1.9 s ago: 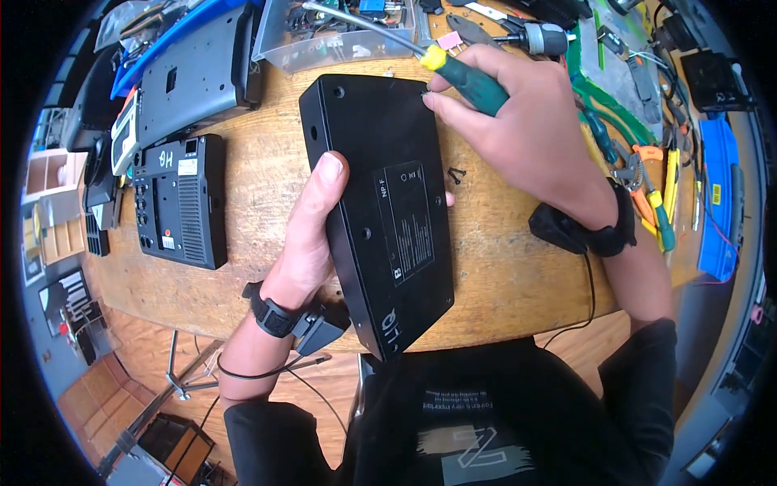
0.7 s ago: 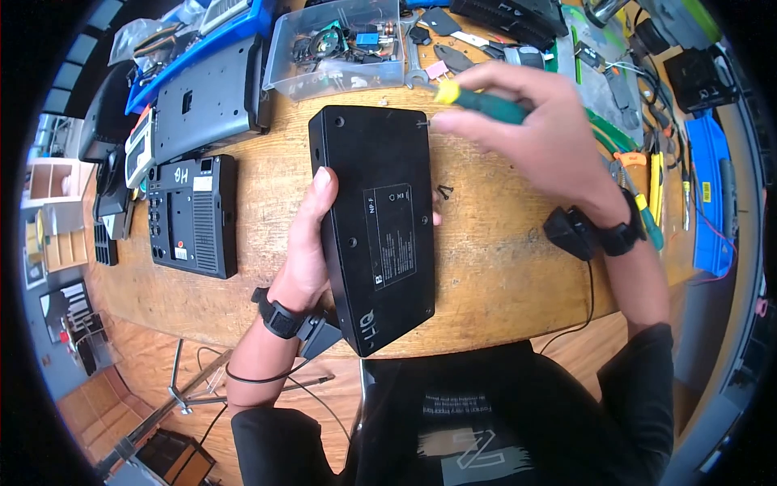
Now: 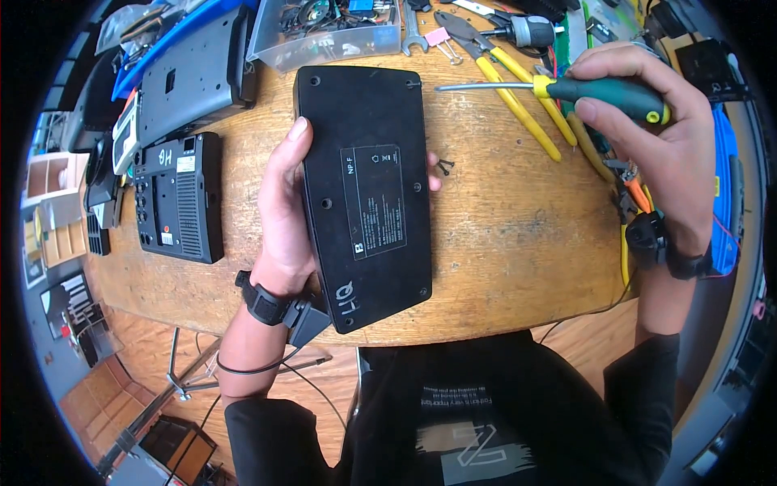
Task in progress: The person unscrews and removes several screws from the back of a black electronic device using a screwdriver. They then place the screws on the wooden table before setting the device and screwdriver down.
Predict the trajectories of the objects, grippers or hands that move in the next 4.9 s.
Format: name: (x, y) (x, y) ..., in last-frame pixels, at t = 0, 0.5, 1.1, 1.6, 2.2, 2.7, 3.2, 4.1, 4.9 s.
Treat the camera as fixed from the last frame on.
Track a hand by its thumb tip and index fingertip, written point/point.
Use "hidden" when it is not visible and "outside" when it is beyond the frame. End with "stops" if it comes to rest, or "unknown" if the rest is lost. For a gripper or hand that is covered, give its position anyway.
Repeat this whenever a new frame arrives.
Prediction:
green and yellow screwdriver: (559, 89) (547, 78) (547, 78) (544, 78) (537, 81) (549, 77) (538, 81) (502, 40) (514, 40)
right hand: (588, 110)/(582, 76) (578, 97)/(570, 64) (579, 99)/(570, 65) (573, 100)/(566, 67) (568, 103)/(559, 69) (585, 103)/(576, 64) (573, 104)/(565, 70) (510, 4)/outside (502, 25)/outside

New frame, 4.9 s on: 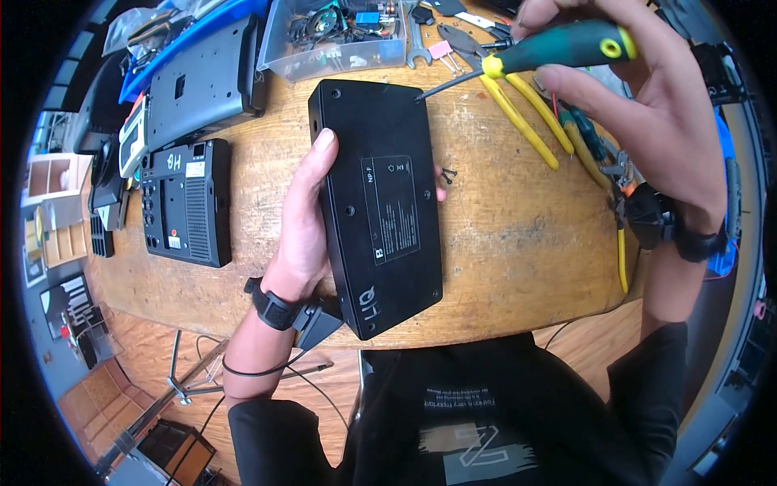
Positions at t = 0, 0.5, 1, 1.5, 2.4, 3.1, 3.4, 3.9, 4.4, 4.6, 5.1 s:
green and yellow screwdriver: (512, 60) (510, 59) (512, 66) (498, 64) (441, 100) (475, 92) (499, 76) (464, 89) (509, 74) (511, 79) (535, 72)
small black screw: (416, 98) (416, 97) (415, 104) (411, 102) (418, 111) (418, 116) (417, 110) (418, 112) (415, 109) (417, 111) (418, 93)
right hand: (502, 46)/(527, 8) (522, 36)/(544, 26) (528, 42)/(544, 16) (533, 59)/(549, 33) (551, 77)/(564, 52) (542, 54)/(554, 27) (545, 37)/(555, 23) (535, 57)/(544, 47) (530, 57)/(539, 43) (493, 33)/(524, 26) (571, 57)/(555, 47)

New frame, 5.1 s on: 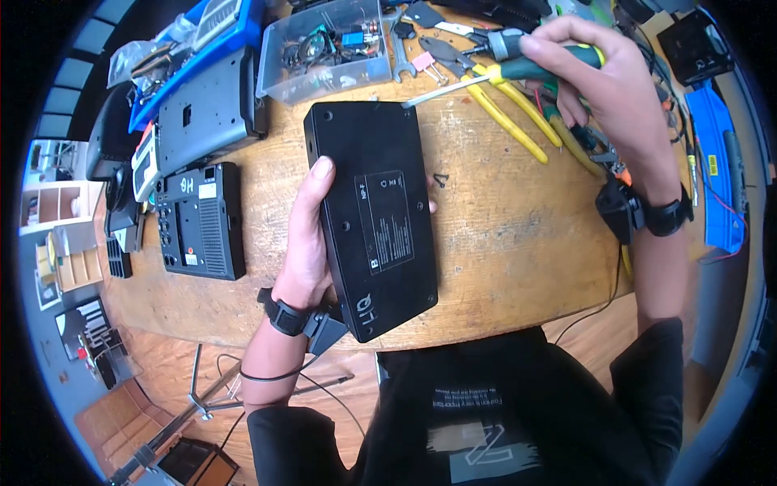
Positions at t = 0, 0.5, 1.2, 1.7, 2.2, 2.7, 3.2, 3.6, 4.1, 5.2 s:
black electronic device marked HQ: (375, 219) (359, 211) (353, 222) (362, 227) (364, 230) (367, 238) (370, 237) (370, 239) (366, 234) (367, 231)
green and yellow screwdriver: (510, 72) (488, 115) (459, 146) (476, 68) (363, 75) (334, 123) (354, 122) (351, 143) (424, 47) (467, 75)
small black screw: (443, 176) (443, 176) (442, 175) (436, 108) (331, 121) hidden hidden hidden (332, 131) (323, 128)
left hand: (308, 148)/(400, 153) (279, 165)/(394, 149) (268, 167)/(373, 151) (289, 161)/(376, 146) (319, 167)/(372, 149) (334, 172)/(365, 148) (342, 179)/(370, 154) (340, 178)/(371, 152) (329, 174)/(390, 154) (337, 175)/(390, 156)
right hand: (541, 52)/(527, 45) (479, 138)/(477, 139) (456, 175)/(465, 169) (449, 112)/(458, 113) (344, 113)/(355, 93) (336, 140)/(337, 117) (338, 142)/(349, 120) (339, 152)/(348, 132) (429, 76)/(424, 45) (507, 100)/(499, 48)

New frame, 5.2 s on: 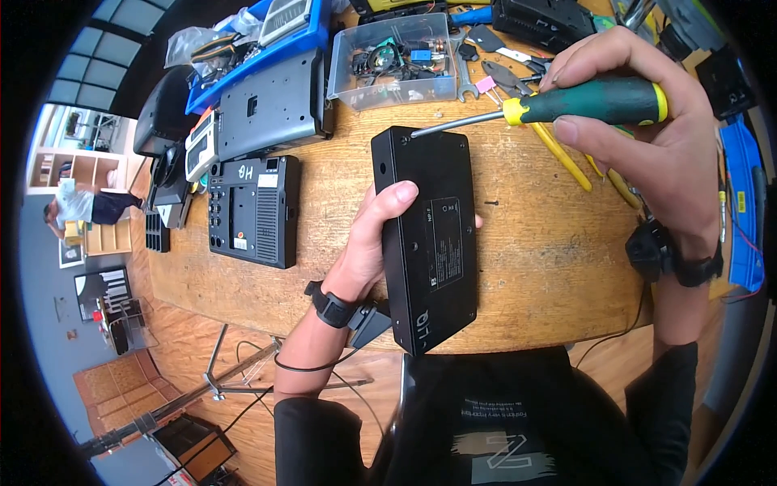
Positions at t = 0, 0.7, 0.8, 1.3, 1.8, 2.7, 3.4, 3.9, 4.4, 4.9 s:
black electronic device marked HQ: (427, 237) (429, 238) (430, 240) (431, 240) (430, 240) (431, 240) (423, 239) (393, 221) (398, 221) (403, 220)
green and yellow screwdriver: (537, 108) (528, 105) (530, 107) (529, 102) (523, 100) (523, 112) (595, 44) (514, 170) (499, 177) (505, 149)
small black screw: (492, 203) (492, 203) (492, 203) (492, 203) (492, 203) (492, 203) (492, 203) (492, 203) (490, 204) (482, 184)
left hand: (410, 181)/(453, 170) (417, 184)/(451, 171) (419, 185)/(452, 171) (420, 186)/(451, 173) (423, 186)/(450, 173) (422, 184)/(452, 173) (404, 177)/(451, 171) (332, 154)/(406, 147) (343, 155)/(411, 145) (348, 153)/(414, 147)
right hand: (567, 133)/(564, 88) (554, 95)/(560, 71) (554, 93)/(564, 72) (545, 89)/(566, 80) (538, 89)/(560, 66) (553, 105)/(556, 65) (621, 82)/(593, 62) (509, 203)/(525, 198) (502, 203)/(516, 201) (491, 188)/(500, 183)

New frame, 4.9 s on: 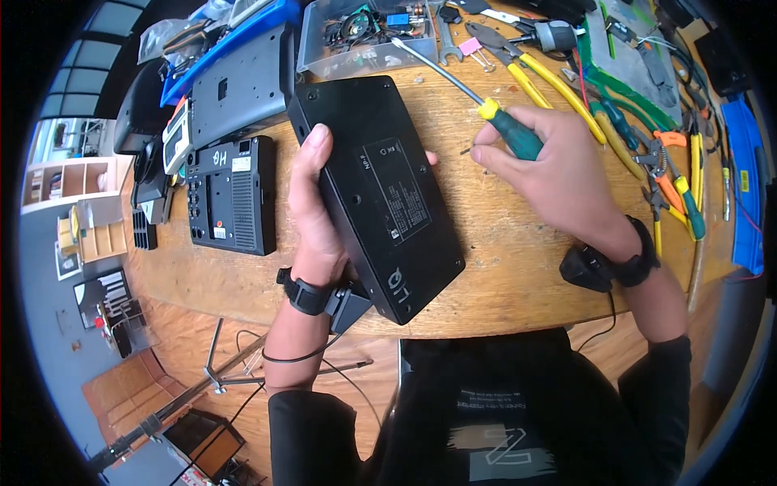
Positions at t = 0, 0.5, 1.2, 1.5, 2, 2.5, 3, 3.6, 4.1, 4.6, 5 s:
green and yellow screwdriver: (490, 111) (388, 175) (401, 206) (494, 115) (499, 157) (501, 148) (500, 152) (501, 164) (497, 160) (494, 139) (497, 147)
small black screw: (466, 151) (438, 165) (395, 188) (376, 198) (365, 211) (366, 203) (366, 208) (368, 206) (364, 207) (370, 203) (370, 203)
left hand: (309, 123)/(388, 114) (324, 130)/(377, 123) (335, 129)/(388, 129) (343, 125)/(407, 125) (347, 126)/(395, 123) (347, 126)/(395, 126) (345, 125)/(394, 123) (350, 126)/(395, 125) (350, 124)/(398, 126) stops
right hand: (477, 155)/(487, 149) (398, 201)/(404, 174) (413, 218)/(395, 190) (524, 148)/(503, 103) (583, 155)/(566, 94) (584, 151)/(567, 93) (581, 150)/(561, 91) (551, 151)/(535, 84) (542, 157)/(524, 68) (539, 126)/(532, 76) (542, 141)/(532, 78)

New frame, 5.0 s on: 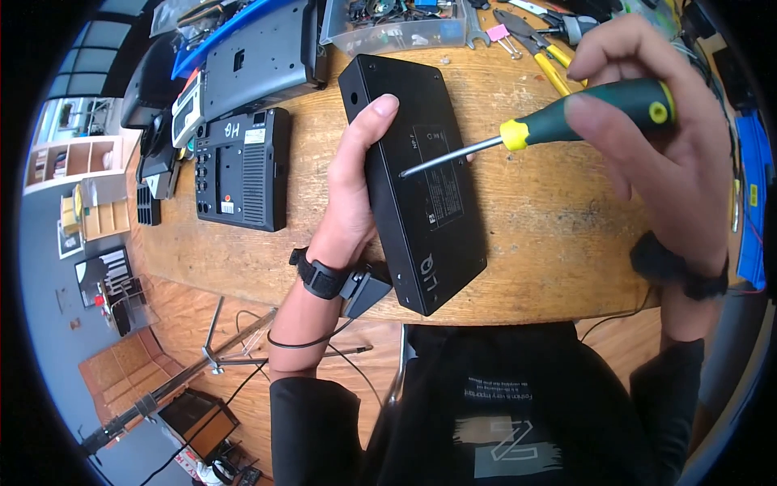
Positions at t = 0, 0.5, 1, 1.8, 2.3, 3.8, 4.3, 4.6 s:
black electronic device marked HQ: (415, 181) (415, 180) (416, 181) (422, 178) (428, 177) (424, 169) stops
green and yellow screwdriver: (535, 129) (536, 133) (539, 135) (532, 87) (511, 116) (516, 120) stops
left hand: (382, 95)/(431, 104) (383, 93)/(427, 101) (384, 94)/(431, 103) (375, 89)/(444, 101) (378, 85)/(449, 98) (387, 86)/(456, 100) stops
right hand: (581, 128)/(573, 66) (592, 143)/(575, 57) (580, 115)/(575, 72) (555, 86)/(552, 84) (523, 136)/(536, 101) (526, 141)/(534, 115) stops

